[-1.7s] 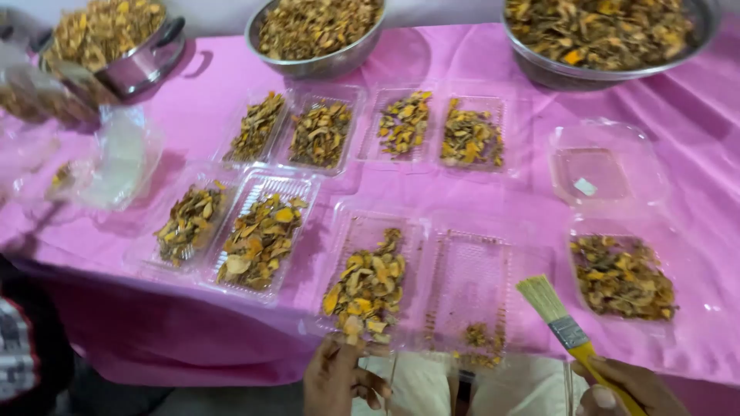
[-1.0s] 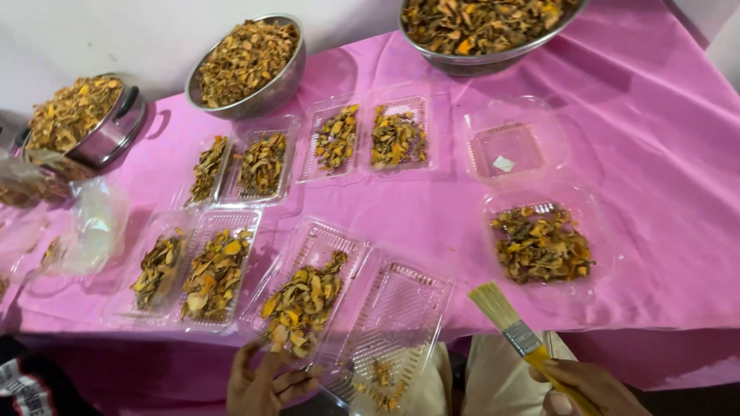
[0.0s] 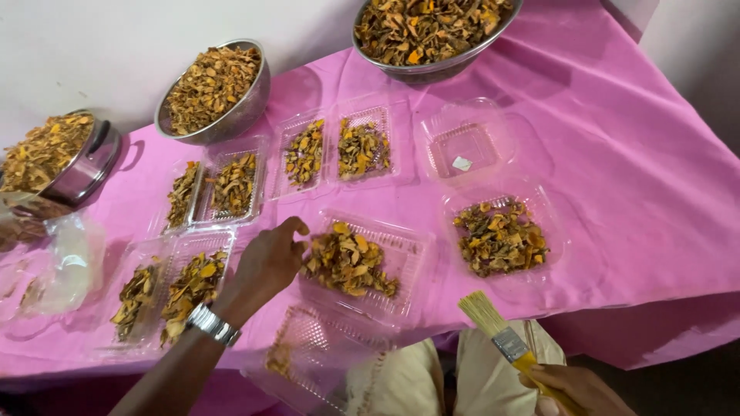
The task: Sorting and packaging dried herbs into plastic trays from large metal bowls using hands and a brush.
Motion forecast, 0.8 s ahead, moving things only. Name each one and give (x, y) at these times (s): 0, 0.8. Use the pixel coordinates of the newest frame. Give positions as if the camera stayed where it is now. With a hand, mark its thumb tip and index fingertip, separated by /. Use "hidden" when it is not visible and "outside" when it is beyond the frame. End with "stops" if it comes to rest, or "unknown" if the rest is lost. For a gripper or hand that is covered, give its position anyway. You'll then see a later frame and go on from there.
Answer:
yellow-handled paintbrush: (519, 357) (498, 357)
rectangular clear clamshell tray with herbs in one half: (341, 310) (331, 263)
left hand: (302, 248)/(306, 235) (351, 194)/(365, 195)
right hand: (544, 404)/(531, 369) (526, 408)/(506, 372)

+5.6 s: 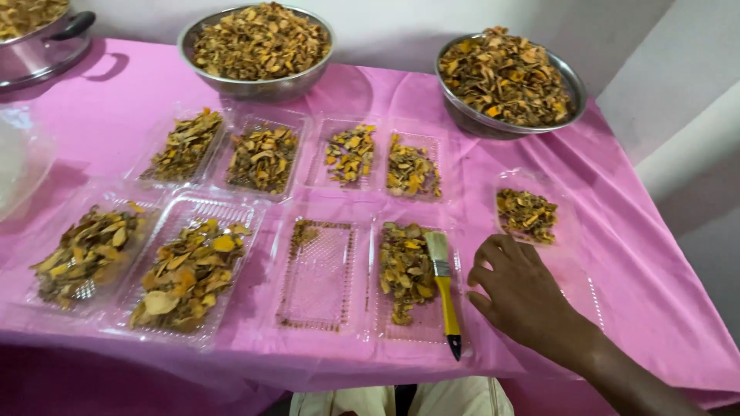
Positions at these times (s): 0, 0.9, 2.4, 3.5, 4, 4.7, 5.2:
yellow-handled paintbrush: (444, 289) (444, 289) (466, 348) (471, 344) (605, 377) (527, 385) (503, 384)
long narrow dried herb slice: hidden hidden hidden (418, 270) (519, 288) (573, 331) (573, 331)
right hand: (467, 299)/(474, 284) (365, 275)/(375, 268) (476, 379)/(486, 359) (495, 371)/(500, 355) outside/(637, 395) (559, 415)/(543, 391) (531, 407)/(522, 389)

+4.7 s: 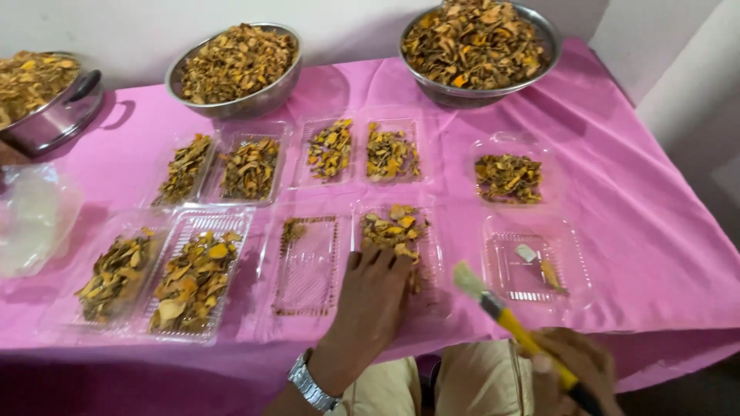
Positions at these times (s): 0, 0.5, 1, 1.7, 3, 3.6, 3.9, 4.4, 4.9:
yellow-handled paintbrush: (519, 335) (488, 335) (489, 330) (463, 339) (465, 326) (621, 342) (629, 346) (548, 335) (487, 328)
small yellow dried herb slice: hidden hidden (419, 279) (401, 285) (543, 287) stops
round tan dried herb slice: hidden hidden hidden hidden (405, 260) (504, 259) (511, 263) (522, 271) (522, 271)
left hand: (403, 285)/(406, 273) (407, 294)/(418, 277) (416, 301)/(419, 267) (408, 279)/(403, 277) (403, 267)/(410, 264) (497, 262)/(502, 261) (430, 248)/(441, 244) (405, 269)/(405, 255) (400, 264)/(400, 261)
right hand: (537, 355)/(528, 337) (503, 349)/(497, 335) (507, 347)/(499, 332) (508, 368)/(505, 347) (486, 350)/(479, 332) (652, 361)/(639, 347) (668, 367)/(658, 351) (570, 348)/(558, 330) (498, 340)/(490, 327)

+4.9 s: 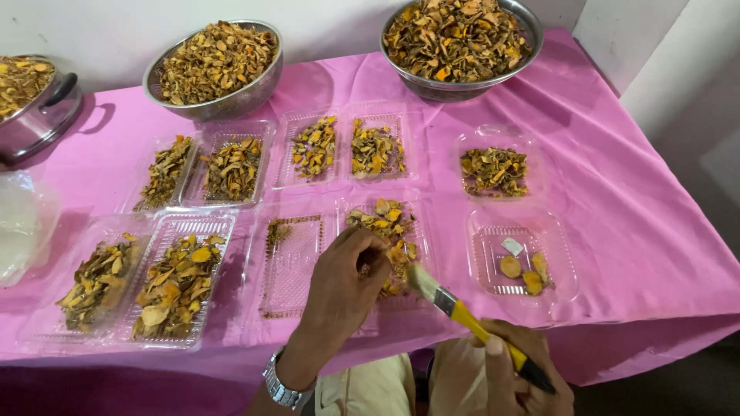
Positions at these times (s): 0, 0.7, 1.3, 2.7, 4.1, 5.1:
yellow-handled paintbrush: (475, 326) (532, 339) (536, 340) (495, 314) (619, 325) (537, 328)
orange-brown dried herb slice: (379, 259) (436, 251) (445, 248) (545, 262) stops
left hand: (388, 263)/(388, 260) (419, 253)/(432, 255) (437, 250)/(442, 251) (387, 241)/(402, 230) (379, 243)/(388, 235) (364, 248)/(393, 235)
right hand: (486, 339)/(479, 325) (560, 358)/(535, 342) (559, 351)/(552, 335) (512, 341)/(501, 317) (660, 348)/(646, 332) (564, 338)/(553, 324)

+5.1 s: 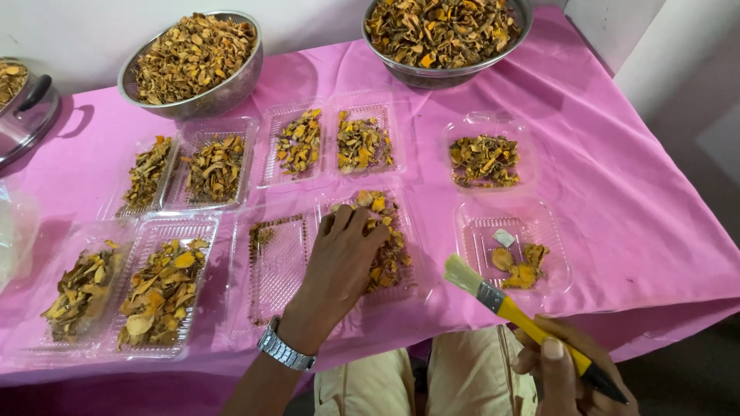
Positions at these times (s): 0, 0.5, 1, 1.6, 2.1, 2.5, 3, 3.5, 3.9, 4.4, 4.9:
yellow-handled paintbrush: (527, 326) (462, 311) (492, 323) (603, 328) (513, 324) (429, 320) (474, 317) (613, 329) (547, 320) (442, 321) (485, 326)
small dried herb piece: hidden (380, 239) (404, 256) hidden hidden hidden hidden hidden hidden hidden hidden
yellowish dried herb piece: hidden hidden hidden hidden hidden (369, 255) (394, 253) hidden hidden hidden hidden
yellow-orange dried herb slice: hidden hidden hidden hidden hidden hidden hidden hidden hidden (372, 264) (388, 277)
left hand: (351, 247)/(380, 233) (377, 241)/(377, 243) (402, 258)/(405, 255) (370, 238)/(380, 233) (352, 269)/(364, 254) (362, 259)/(375, 251) (381, 262)/(389, 256) (396, 246)/(405, 231) (344, 307)/(357, 284) (367, 280)/(375, 252) (383, 282)/(384, 257)
right hand: (554, 336)/(543, 320) (472, 345)/(476, 312) (500, 336)/(496, 319) (639, 352)/(628, 328) (532, 337)/(524, 318) (446, 344)/(437, 316) (498, 336)/(490, 313) (648, 349)/(636, 328) (575, 335)/(560, 314) (468, 344)/(458, 320) (505, 342)/(492, 322)

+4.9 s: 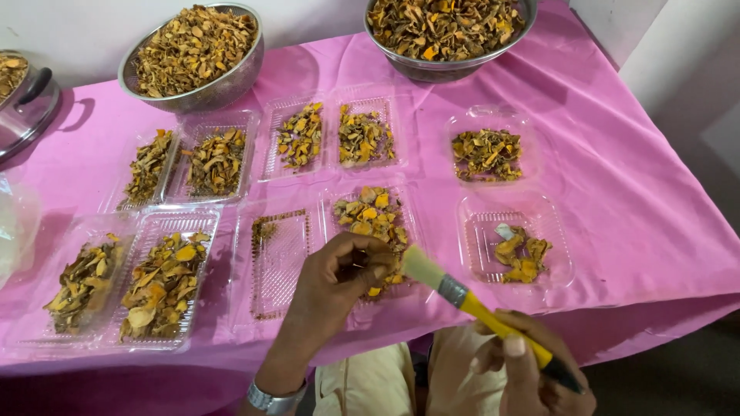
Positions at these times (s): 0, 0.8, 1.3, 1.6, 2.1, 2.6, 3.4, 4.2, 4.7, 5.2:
yellow-handled paintbrush: (488, 317) (635, 326) (525, 312) (458, 296) (520, 313) (617, 313) (554, 312) (522, 308) (596, 321) (561, 313)
yellow-orange dried herb slice: (391, 268) (516, 268) (516, 268) (516, 268) (516, 268) hidden hidden hidden hidden hidden
golden-brown dried herb slice: hidden hidden hidden (380, 246) (410, 268) (506, 249) (525, 236) stops
left hand: (386, 273)/(387, 249) (410, 229)/(416, 213) (369, 239)/(368, 232) (371, 252)/(378, 249) (415, 287)/(411, 269) (495, 263)/(498, 256) (341, 255)/(361, 229) (422, 259)/(432, 259) (372, 230)/(385, 216) (368, 247)/(381, 223)
right hand: (508, 332)/(495, 313) (674, 348)/(657, 323) (547, 331)/(534, 310) (483, 323)/(477, 302) (550, 329)/(530, 310) (656, 333)/(635, 313) (586, 327)/(572, 308) (546, 322)/(534, 309) (642, 341)/(622, 319) (592, 328)/(577, 311)

